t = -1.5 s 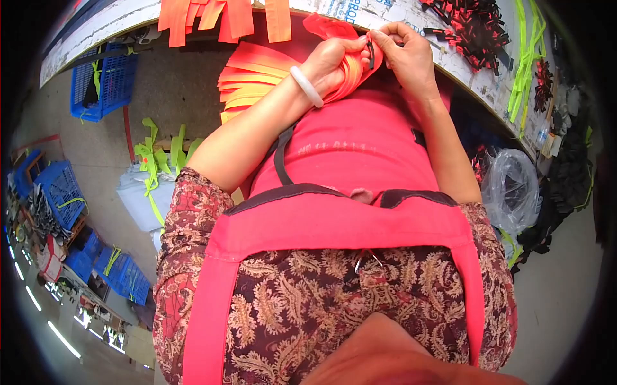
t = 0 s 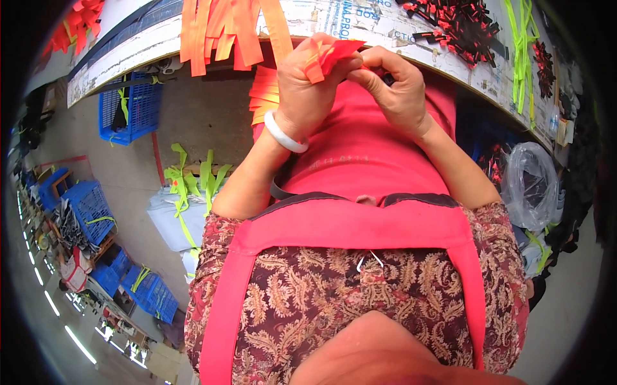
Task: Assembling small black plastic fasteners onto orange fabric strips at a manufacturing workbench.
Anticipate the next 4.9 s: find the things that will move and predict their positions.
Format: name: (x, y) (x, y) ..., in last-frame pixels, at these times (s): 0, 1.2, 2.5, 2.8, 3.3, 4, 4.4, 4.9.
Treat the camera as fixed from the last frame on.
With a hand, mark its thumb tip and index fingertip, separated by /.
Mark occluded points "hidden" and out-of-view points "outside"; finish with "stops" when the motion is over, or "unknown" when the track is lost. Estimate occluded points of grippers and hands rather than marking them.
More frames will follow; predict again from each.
bundle of orange zipper strips: (307, 75) (242, 79) (244, 67) (275, 73) (302, 94) (306, 76) (310, 73) (304, 80)
orange zipper strip: (351, 48) (265, 15) stops
orange zipper strip: hidden hidden (289, 77) (304, 76) (310, 85) (316, 98) (320, 100) (314, 98)
handful of black zipper sliders: hidden hidden hidden hidden hidden (352, 60) (357, 58) (365, 76)
left hand: (358, 62)/(354, 54) (268, 56)/(268, 46) (260, 50)/(265, 47) (307, 66)/(298, 67) (325, 82)/(319, 71) (335, 70)/(336, 64) (336, 68)/(339, 65) (324, 72)/(327, 66)
right hand: (353, 74)/(354, 70) (272, 36)/(267, 31) (312, 42)/(317, 47) (314, 56)/(319, 64) (326, 70)/(321, 75) (332, 8)/(327, 19) (346, 4)/(344, 17) (335, 42)/(329, 34)

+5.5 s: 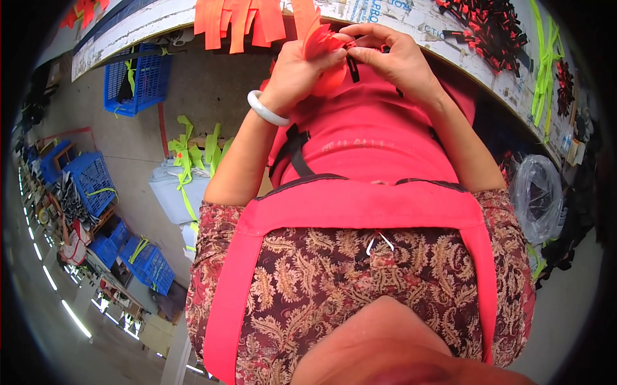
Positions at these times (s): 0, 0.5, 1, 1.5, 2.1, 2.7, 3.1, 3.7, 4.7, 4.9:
bundle of orange zipper strips: (322, 58) (312, 60) (312, 61) (311, 59) (310, 57) (282, 55) (285, 59) (299, 59) (309, 66) (318, 55)
orange zipper strip: (331, 81) (331, 82) (334, 81) (329, 81) (327, 79) (314, 71) (320, 73) (327, 53) (332, 59) (342, 55)
zipper slider with black pull: (352, 65) (359, 70) (360, 68) (351, 73) (346, 64) (334, 78) (335, 83) (344, 70) (343, 77) (352, 78)
handful of black zipper sliders: (397, 89) (395, 96) (390, 95) (395, 91) (386, 91) (391, 102) (395, 104) (383, 103) (374, 70) (385, 73)
left hand: (342, 50)/(346, 42) (336, 52)/(339, 49) (339, 52)/(342, 52) (338, 57)/(337, 56) (335, 51)/(334, 47) (318, 54)/(325, 47) (320, 61)/(326, 54) (331, 60)/(330, 55) (332, 62)/(336, 55) (342, 58)/(343, 52)
right hand: (353, 48)/(344, 37) (355, 44)/(347, 47) (354, 43)/(347, 44) (351, 48)/(343, 41) (350, 46)/(344, 46) (345, 60)/(342, 55) (343, 68)/(346, 67) (341, 54)/(339, 47) (340, 59)/(339, 50) (350, 55)/(351, 50)

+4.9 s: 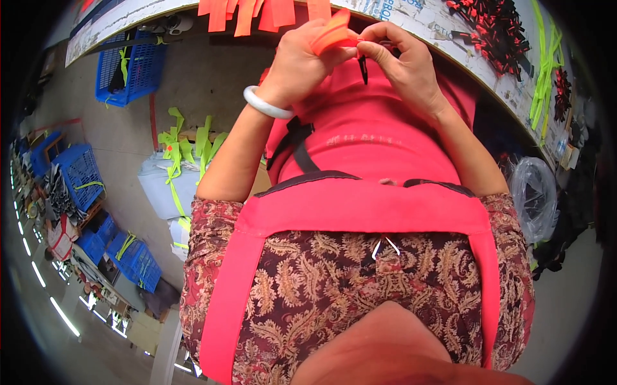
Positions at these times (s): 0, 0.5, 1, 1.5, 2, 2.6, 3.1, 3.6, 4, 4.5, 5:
bundle of orange zipper strips: (328, 42) (371, 77) (367, 75) (341, 32) (214, 67) (292, 44) (264, 64) (270, 42) (306, 37) (330, 58) (347, 55)
orange zipper strip: (352, 44) (396, 63) (410, 64) (387, 54) outside outside outside outside outside outside hidden
orange zipper strip: hidden hidden hidden hidden hidden hidden outside (361, 62) (349, 84) (356, 80) (342, 90)
zipper slider with black pull: (362, 67) (398, 44) (401, 49) outside outside hidden hidden hidden hidden hidden hidden
handful of black zipper sliders: (398, 65) (418, 76) (432, 85) hidden hidden hidden (459, 25) (440, 47) (424, 66) (403, 90) (401, 91)
left hand: (353, 47)/(354, 41) (389, 34)/(397, 37) (398, 37)/(401, 38) (387, 39)/(384, 33) (239, 37)/(243, 30) (329, 39)/(331, 39) (287, 51)/(298, 41) (311, 32)/(318, 25) (346, 38)/(344, 32) (351, 48)/(348, 37) (374, 64)/(376, 57)
right hand: (363, 44)/(363, 40) (398, 25)/(401, 30) (405, 28)/(405, 38) (361, 65)/(360, 53) outside outside outside (391, 5)/(387, 5) (360, 37)/(361, 37) (358, 41)/(358, 52) (365, 23)/(344, 43)

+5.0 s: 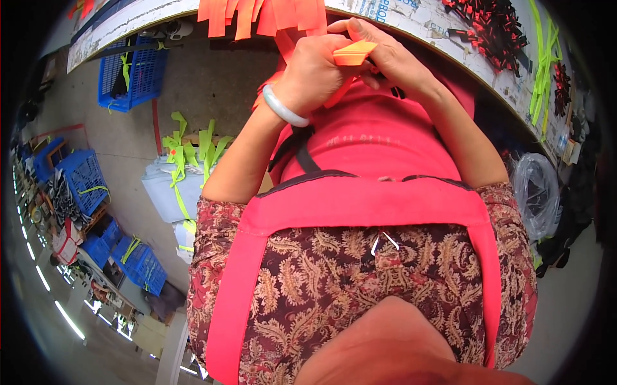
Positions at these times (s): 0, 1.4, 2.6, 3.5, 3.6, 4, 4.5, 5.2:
bundle of orange zipper strips: (342, 58) (319, 45) (305, 44) (293, 39) (293, 40) (294, 42) (302, 51) (315, 60)
orange zipper strip: (339, 92) (344, 79) (340, 81) (351, 70) (351, 71) (349, 74) (350, 76) (346, 54)
zipper slider with black pull: hidden (373, 35) (344, 54) (334, 61) (334, 63) (336, 70) (351, 67) (352, 71)
handful of black zipper sliders: (397, 91) (394, 81) (398, 94) (406, 98) (407, 99) (408, 99) (402, 96) (391, 64)
left hand: (369, 66)/(371, 58) (351, 42)/(356, 37) (337, 41)/(343, 31) (330, 43)/(340, 41) (330, 45)/(339, 42) (331, 52)/(339, 46) (339, 60)/(340, 52) (341, 66)/(352, 54)
right hand: (359, 26)/(340, 46) (366, 36)/(361, 27) (364, 41)/(353, 41) (361, 51)/(357, 51) (360, 55)/(356, 54) (358, 63)/(356, 65) (354, 55)/(352, 54) (352, 69)/(354, 52)

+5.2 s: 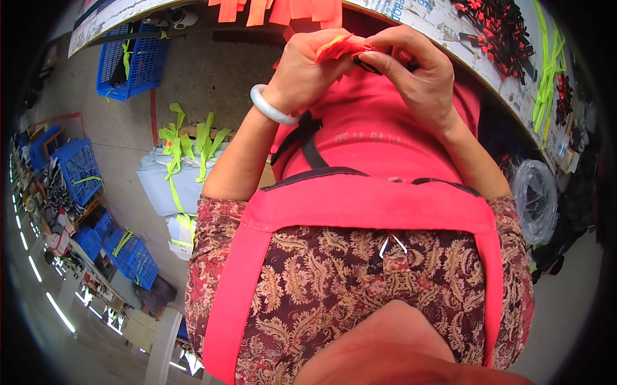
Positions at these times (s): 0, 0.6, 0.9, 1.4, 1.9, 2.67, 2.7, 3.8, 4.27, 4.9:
bundle of orange zipper strips: (328, 50) (329, 52) (330, 50) (354, 48) (354, 64) (361, 65) (361, 63) (386, 74) (385, 75) (363, 43)
orange zipper strip: (361, 46) (362, 47) (364, 46) (382, 50) (389, 57) (390, 55) (391, 55) (415, 68) (412, 72) (411, 73)
zipper slider with black pull: (365, 64) (364, 65) (364, 62) (384, 67) (388, 74) (385, 72) (385, 72) (412, 36) (409, 37) (404, 62)
left hand: (354, 58)/(366, 47) (358, 57)/(370, 49) (360, 57)/(369, 48) (384, 56)/(388, 50) (384, 69)/(397, 58) (384, 65)/(393, 59) (383, 64)/(393, 58) (405, 37)/(414, 40) (403, 37)/(413, 40) (410, 45)/(411, 39)
right hand: (367, 61)/(369, 45) (373, 59)/(373, 46) (369, 57)/(369, 44) (393, 53)/(392, 49) (396, 67)/(401, 56) (392, 63)/(394, 53) (393, 62)/(394, 53) (417, 27)/(418, 32) (410, 26)/(414, 31) (425, 54)/(418, 52)

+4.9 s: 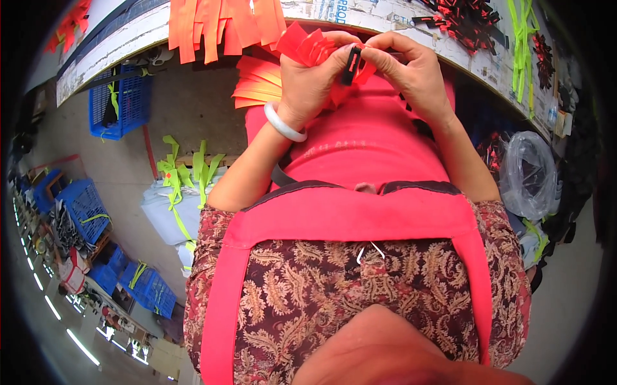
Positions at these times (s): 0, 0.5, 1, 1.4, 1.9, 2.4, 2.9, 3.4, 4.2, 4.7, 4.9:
bundle of orange zipper strips: (307, 58) (288, 55) (192, 78) (204, 101) (243, 70) (265, 70) (260, 67) (279, 61) (318, 59) (277, 63) (278, 63)
orange zipper strip: (359, 75) (351, 64) (242, 55) (230, 6) outside hidden hidden hidden hidden hidden hidden
orange zipper strip: hidden hidden hidden hidden hidden (270, 13) (305, 80) (312, 100) (318, 116) (308, 99) (314, 103)
zipper slider with black pull: (351, 65) (316, 75) (279, 89) outside hidden hidden hidden hidden hidden hidden hidden
handful of black zipper sliders: hidden hidden hidden outside hidden hidden hidden hidden (373, 84) (385, 80) (382, 84)
left hand: (352, 47)/(354, 40) (346, 51)/(343, 48) (209, 45)/(210, 43) (193, 65)/(203, 58) (260, 42)/(255, 31) (282, 39)/(292, 24) (279, 32)/(288, 23) (312, 55)/(310, 55) (342, 66)/(341, 59) (312, 53)/(312, 32) (318, 55)/(320, 42)
right hand: (370, 52)/(365, 51) (346, 78)/(341, 66) outside outside (248, 20)/(240, 17) outside (309, 39)/(309, 41) (321, 54)/(320, 48) (322, 23)/(311, 47) (335, 39)/(323, 44) (337, 42)/(325, 44)

